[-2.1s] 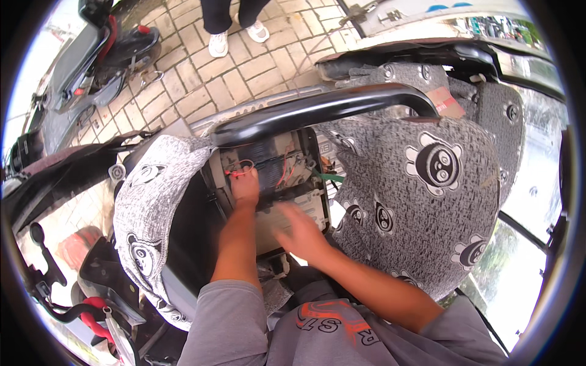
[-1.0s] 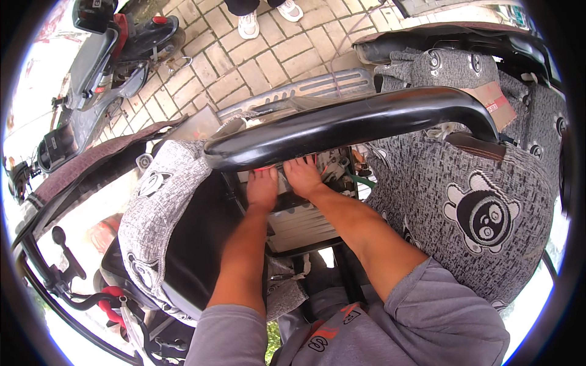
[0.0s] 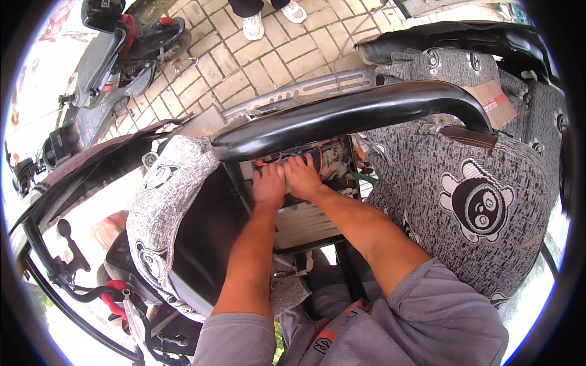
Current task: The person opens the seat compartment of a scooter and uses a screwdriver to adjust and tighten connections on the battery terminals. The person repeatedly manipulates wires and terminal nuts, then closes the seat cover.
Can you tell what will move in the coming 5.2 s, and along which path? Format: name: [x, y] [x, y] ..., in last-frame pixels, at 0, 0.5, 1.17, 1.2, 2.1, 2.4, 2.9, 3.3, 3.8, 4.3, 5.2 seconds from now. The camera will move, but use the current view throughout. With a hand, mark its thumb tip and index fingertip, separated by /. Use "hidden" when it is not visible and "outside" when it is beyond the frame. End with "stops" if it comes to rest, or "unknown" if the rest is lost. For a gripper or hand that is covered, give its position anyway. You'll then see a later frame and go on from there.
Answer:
green-handled screwdriver: hidden hidden hidden hidden hidden hidden hidden hidden hidden [458, 207] [374, 278]
red battery cable: [320, 160] [320, 160] [320, 160] [320, 160] [320, 160] [320, 160] [319, 162] hidden hidden hidden [320, 177]
left hand: [276, 189]/[277, 168] [276, 173]/[260, 173] [266, 163]/[278, 166] [265, 164]/[277, 167] [265, 164]/[274, 165] [266, 164]/[275, 166] [268, 162]/[280, 165] [265, 162]/[278, 166] [274, 160]/[273, 160] [312, 220]/[303, 208] [319, 183]/[325, 182]
right hand: [295, 182]/[286, 167] [300, 183]/[290, 164] [288, 188]/[300, 164] [285, 188]/[304, 165] [285, 162]/[300, 180] [290, 161]/[293, 169] [320, 158]/[323, 157] [315, 156]/[319, 151] outside/[345, 349] [459, 209]/[459, 209] [382, 298]/[390, 277]

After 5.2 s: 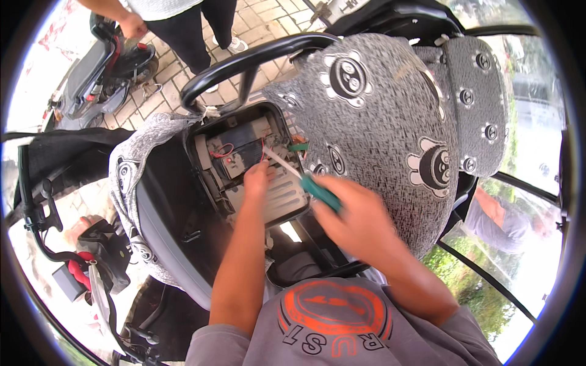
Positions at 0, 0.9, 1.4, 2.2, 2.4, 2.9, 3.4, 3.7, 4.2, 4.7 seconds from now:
green-handled screwdriver: [307, 183] [281, 140] [278, 142] [273, 138] stops
red battery cable: [263, 151] [269, 144] [237, 116] hidden hidden hidden hidden hidden hidden hidden
left hand: [264, 160]/[270, 162] [280, 140]/[284, 136] [210, 113]/[213, 109] [254, 138]/[257, 137] [268, 133]/[275, 133] [276, 137]/[283, 133] stops
right hand: [323, 206]/[321, 180] [281, 145]/[284, 137] [276, 140]/[279, 137] [274, 129]/[279, 130] [268, 135]/[272, 130] [274, 136]/[276, 131] [271, 134]/[274, 127] [272, 134]/[274, 128] [273, 135]/[279, 127] [273, 136]/[279, 129]

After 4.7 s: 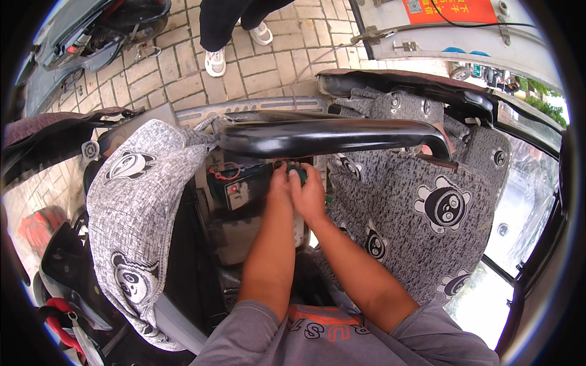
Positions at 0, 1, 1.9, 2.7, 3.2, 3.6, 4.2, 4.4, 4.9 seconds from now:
green-handled screwdriver: [295, 172] [309, 220] [432, 285] [399, 218] hidden hidden hidden hidden hidden
red battery cable: hidden hidden hidden hidden [261, 171] [265, 167] [265, 173] [274, 204] [288, 202]
left hand: [282, 161]/[292, 161] [262, 165]/[272, 165] [413, 347]/[419, 326] [262, 221]/[256, 222] [270, 183]/[258, 182] [267, 169]/[262, 176] [269, 186]/[265, 190] [280, 210]/[273, 208] [247, 203]/[236, 190]
right hand: [294, 176]/[301, 166] [317, 238]/[323, 224] [427, 276]/[424, 274] [397, 218]/[403, 216] [443, 294]/[445, 286] [444, 321]/[443, 312] [323, 285]/[320, 276] [305, 255]/[305, 246] [266, 214]/[267, 210]

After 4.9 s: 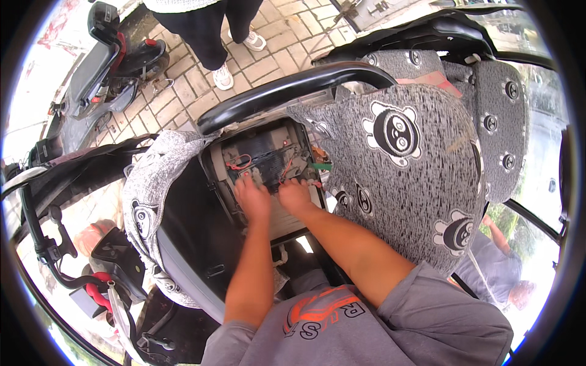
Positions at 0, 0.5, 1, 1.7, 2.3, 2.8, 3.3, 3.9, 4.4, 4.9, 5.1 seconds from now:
flat metal retaining bar: hidden hidden hidden hidden hidden hidden [296, 159] [291, 167] [288, 165] [289, 165] [284, 165]
left hand: [261, 185]/[251, 176] [254, 177]/[251, 164] [252, 179]/[250, 169] [249, 188]/[247, 167] [251, 176]/[247, 167] [265, 175]/[264, 163] [267, 173]/[266, 160] [268, 169]/[267, 158] [270, 166]/[267, 160] stops
right hand: [283, 194]/[285, 191] [267, 174]/[264, 162] [267, 176]/[260, 164] [266, 177]/[257, 164] [281, 173]/[273, 157] [281, 172]/[273, 157] [294, 169]/[300, 161] [304, 158]/[302, 156] [296, 151]/[297, 150] [291, 139]/[291, 135] [287, 144]/[288, 140]

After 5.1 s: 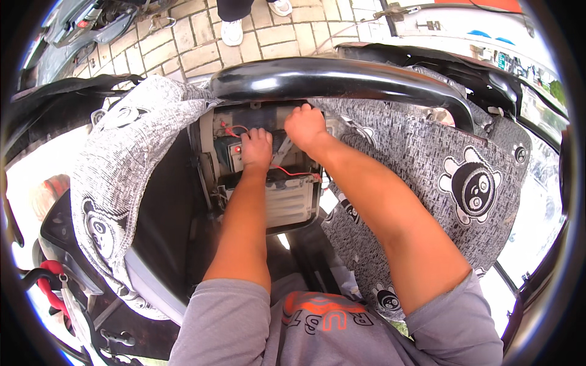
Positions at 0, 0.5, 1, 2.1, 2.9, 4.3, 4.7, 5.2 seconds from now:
dusty gray battery: [266, 152] [265, 152] [263, 153] [265, 154] [273, 154] [261, 158] [262, 156] [272, 177]
flat metal retaining bar: [285, 149] [304, 133] [306, 133] [311, 178] [399, 22] hidden hidden hidden
left hand: [265, 143]/[264, 136] [267, 141]/[265, 134] [265, 142]/[263, 136] [265, 141]/[264, 134] [267, 142]/[265, 137] [257, 155]/[257, 141] [250, 167]/[252, 145] [253, 190]/[255, 154]
right hand: [296, 127]/[297, 123] [333, 93]/[344, 90] [339, 89]/[349, 86] [303, 182]/[311, 178] [496, 16]/[489, 16] [269, 150]/[267, 138] [270, 159]/[265, 144] [281, 174]/[273, 154]

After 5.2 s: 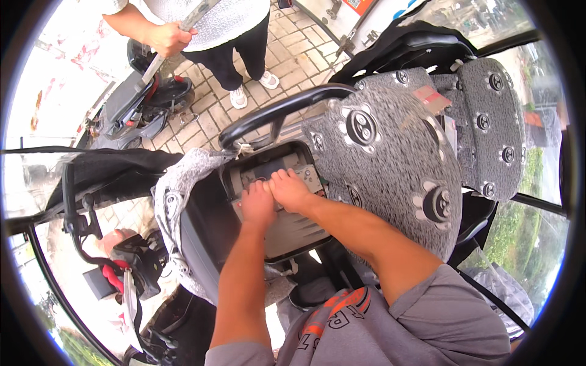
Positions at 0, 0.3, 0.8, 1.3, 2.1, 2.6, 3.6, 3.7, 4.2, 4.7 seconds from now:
dusty gray battery: [277, 197] [285, 227] [355, 329] [385, 351] [358, 261] [364, 263] hidden hidden hidden hidden
dark green battery with gray top: hidden [450, 152] [450, 152] [450, 152] [450, 152] [450, 152] [444, 157] [442, 149] [444, 151] [452, 226]
left hand: [271, 212]/[266, 187] [270, 235]/[274, 210] [315, 338]/[340, 315] [372, 359]/[391, 349] [340, 261]/[351, 256] [342, 280]/[351, 268] [357, 284]/[353, 273] [356, 286]/[353, 276] [359, 280]/[353, 274] [388, 285]/[392, 273]
right hand: [287, 196]/[277, 184] [296, 232]/[290, 211] [349, 334]/[359, 313] [381, 365]/[402, 346] [348, 266]/[353, 260] [337, 277]/[348, 270] [438, 163]/[456, 158] [432, 153]/[449, 149] [441, 155]/[445, 151] [449, 236]/[467, 213]

